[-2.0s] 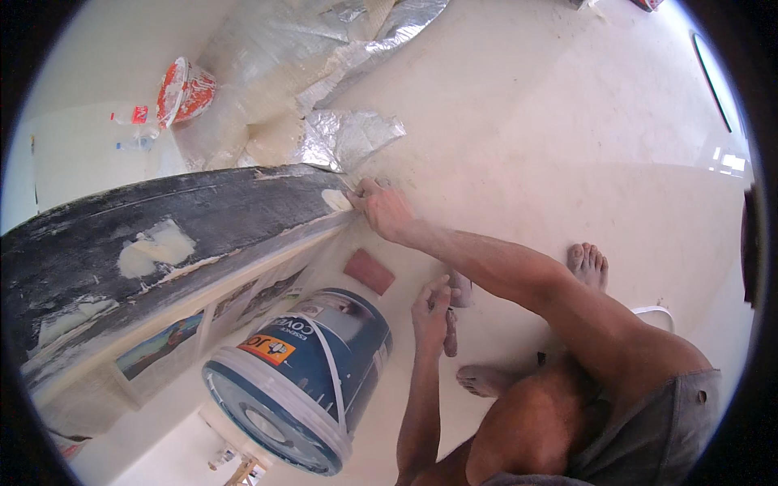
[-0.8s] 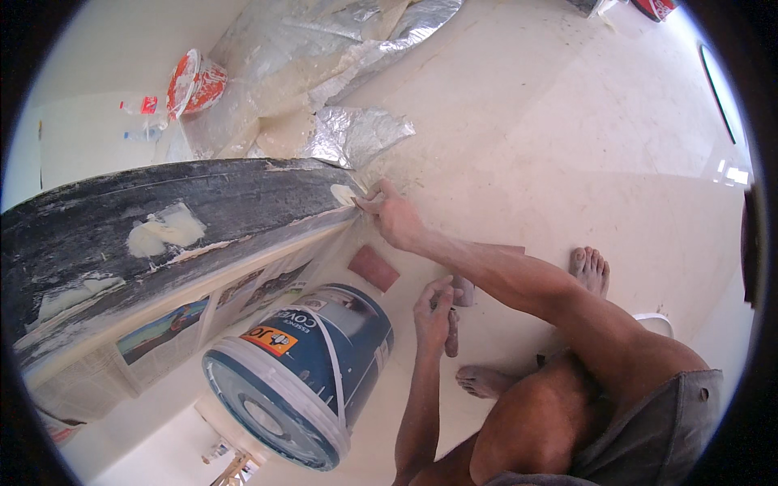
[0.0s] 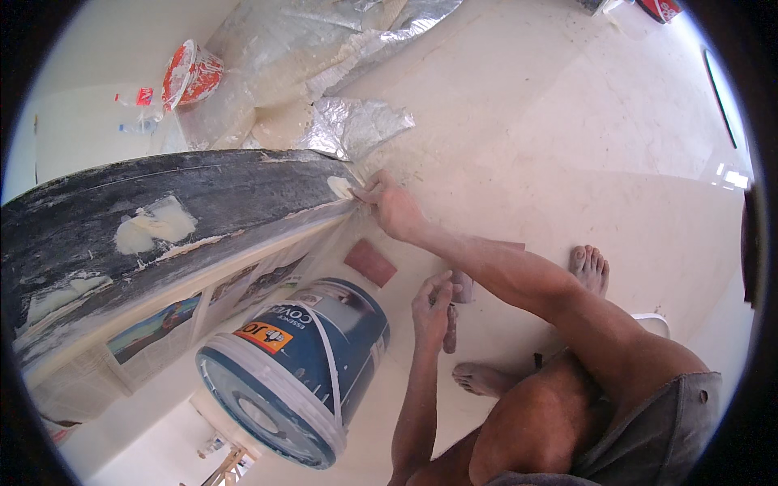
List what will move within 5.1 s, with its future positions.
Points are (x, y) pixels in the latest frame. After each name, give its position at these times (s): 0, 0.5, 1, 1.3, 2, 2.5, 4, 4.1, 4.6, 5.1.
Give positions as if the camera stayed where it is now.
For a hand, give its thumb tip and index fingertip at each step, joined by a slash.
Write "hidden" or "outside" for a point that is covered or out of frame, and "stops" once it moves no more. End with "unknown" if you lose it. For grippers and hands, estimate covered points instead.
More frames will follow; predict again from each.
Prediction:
folded reddish-brown sandpaper: (363, 191) (363, 197) (362, 196) (361, 191) (360, 192) (356, 193) (361, 198) (365, 197) (354, 193) (408, 177)
dusty folded sandpaper: (450, 328) (449, 329) (448, 329) (447, 330) (447, 330) (446, 331) (446, 331) (445, 331) (445, 328) (411, 314)
left hand: (448, 283)/(448, 274) (448, 284)/(449, 275) (448, 285)/(447, 274) (446, 284)/(446, 275) (444, 285)/(444, 276) (444, 285)/(443, 278) (442, 287)/(441, 277) (441, 288)/(440, 277) (443, 284)/(441, 275) (379, 241)/(344, 202)
right hand: (368, 200)/(351, 192) (369, 205)/(354, 196) (371, 204)/(359, 194) (376, 198)/(359, 189) (366, 204)/(351, 194) (364, 207)/(346, 193) (368, 202)/(355, 170) (369, 201)/(354, 171) (369, 208)/(350, 177) (400, 190)/(389, 174)

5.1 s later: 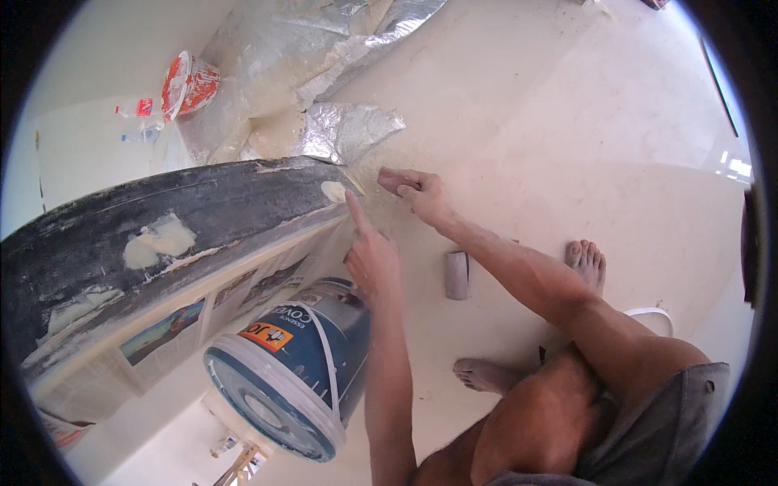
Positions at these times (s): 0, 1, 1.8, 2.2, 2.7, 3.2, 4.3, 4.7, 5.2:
folded reddish-brown sandpaper: (395, 181) (390, 193) (350, 198) (352, 199) (348, 199) (342, 195) (329, 196) (324, 191) (328, 198)
dusty folded sandpaper: (405, 316) (338, 289) (366, 317) (366, 310) (371, 309) stops
left hand: (369, 246)/(333, 210) (352, 238)/(337, 199) (387, 276)/(382, 276) (402, 278)/(377, 248) (414, 280)/(386, 258) (420, 283)/(381, 253) (416, 284)/(384, 253) (413, 273)/(386, 256) (413, 278)/(390, 262)
right hand: (387, 195)/(376, 179) (387, 196)/(378, 185) (358, 211)/(340, 192) (365, 213)/(347, 198) (360, 212)/(342, 195) (351, 203)/(340, 194) (347, 208)/(325, 195) (340, 204)/(320, 189) (348, 212)/(325, 195)

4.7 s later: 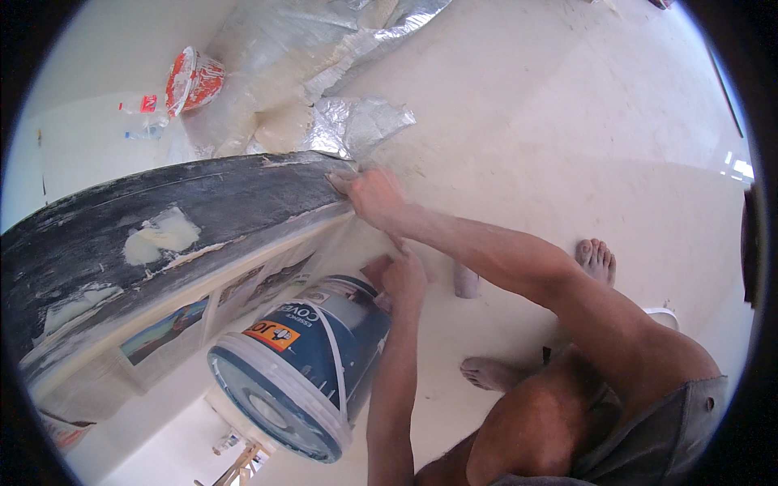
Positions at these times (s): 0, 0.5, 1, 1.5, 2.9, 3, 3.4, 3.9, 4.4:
folded reddish-brown sandpaper: (339, 181) (343, 188) (351, 186) (359, 188) (364, 193) (367, 188) (364, 191) (361, 184) (369, 188)
right hand: (355, 195)/(335, 179) (362, 203)/(340, 185) (367, 200)/(349, 185) (374, 202)/(359, 185) (375, 206)/(357, 187) (382, 206)/(363, 190) (376, 202)/(358, 182) (380, 198)/(359, 181) (382, 207)/(363, 188)

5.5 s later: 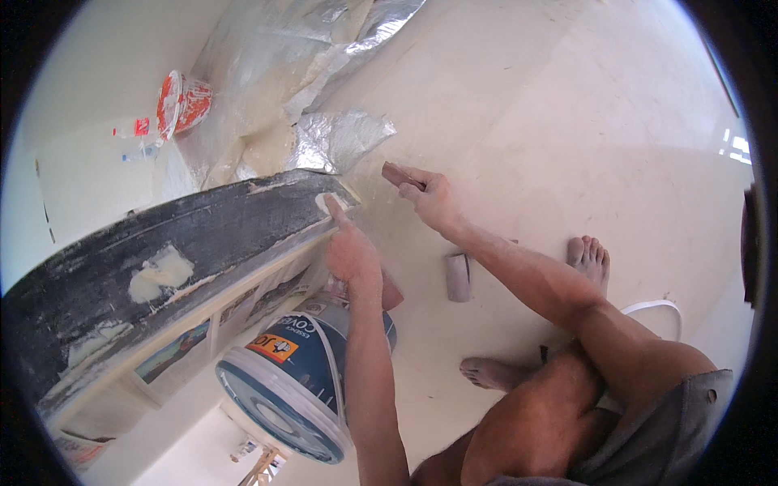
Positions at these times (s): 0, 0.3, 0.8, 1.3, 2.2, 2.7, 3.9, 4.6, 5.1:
folded reddish-brown sandpaper: (400, 176) (386, 195) (348, 205) (346, 201) (351, 204) (353, 204) (349, 201) stops
dusty folded sandpaper: (337, 288) (333, 294) (360, 317) (366, 315) stops
left hand: (354, 231)/(324, 198) (342, 245)/(324, 210) (378, 278)/(360, 254) (386, 274)/(372, 265) (388, 277)/(359, 248) (390, 276)/(358, 249) (388, 274)/(376, 267) (387, 273)/(362, 246) (391, 275)/(363, 249)
right hand: (404, 186)/(392, 167) (388, 204)/(375, 188) (364, 221)/(346, 204) (362, 225)/(340, 203) (366, 231)/(342, 204) (361, 218)/(340, 203) (363, 216)/(343, 205) (360, 215)/(340, 203) (357, 215)/(337, 201)

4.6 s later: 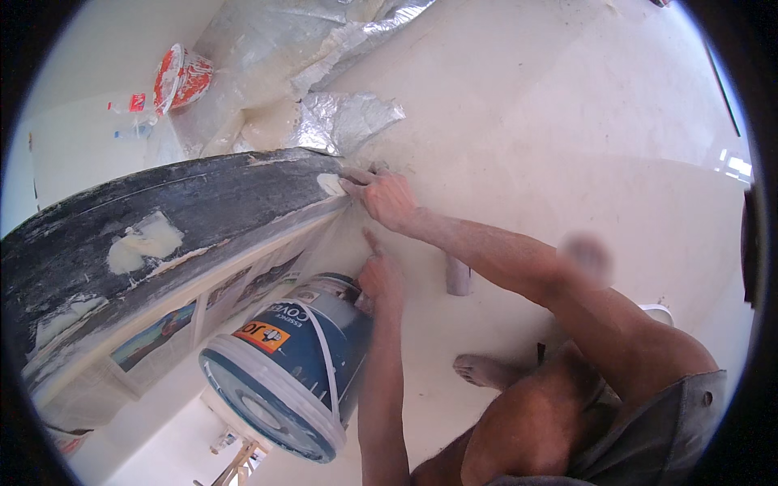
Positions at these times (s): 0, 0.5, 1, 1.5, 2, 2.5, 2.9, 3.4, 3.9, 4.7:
folded reddish-brown sandpaper: (353, 179) (350, 179) (352, 187) (358, 186) (395, 164) (409, 183) (402, 182) (397, 183) (372, 209) (370, 200)
dusty folded sandpaper: (365, 303) (364, 303) (365, 304) (365, 303) (336, 280) (328, 269) (329, 282) (337, 278) (362, 308) (367, 304)
left hand: (385, 261)/(361, 232) (389, 264)/(362, 235) (386, 262)/(371, 249) (387, 259)/(378, 257) (354, 223)/(331, 186) (340, 223)/(322, 185) (349, 228)/(326, 189) (351, 225)/(336, 187) (393, 266)/(366, 234) (391, 262)/(366, 230)
right hand: (364, 198)/(344, 184) (361, 198)/(341, 181) (365, 206)/(345, 186) (363, 202)/(346, 188) (395, 170)/(387, 155) (395, 184)/(390, 174) (392, 182)/(392, 181) (385, 175)/(389, 189) (348, 184)/(352, 198) (344, 177)/(353, 193)

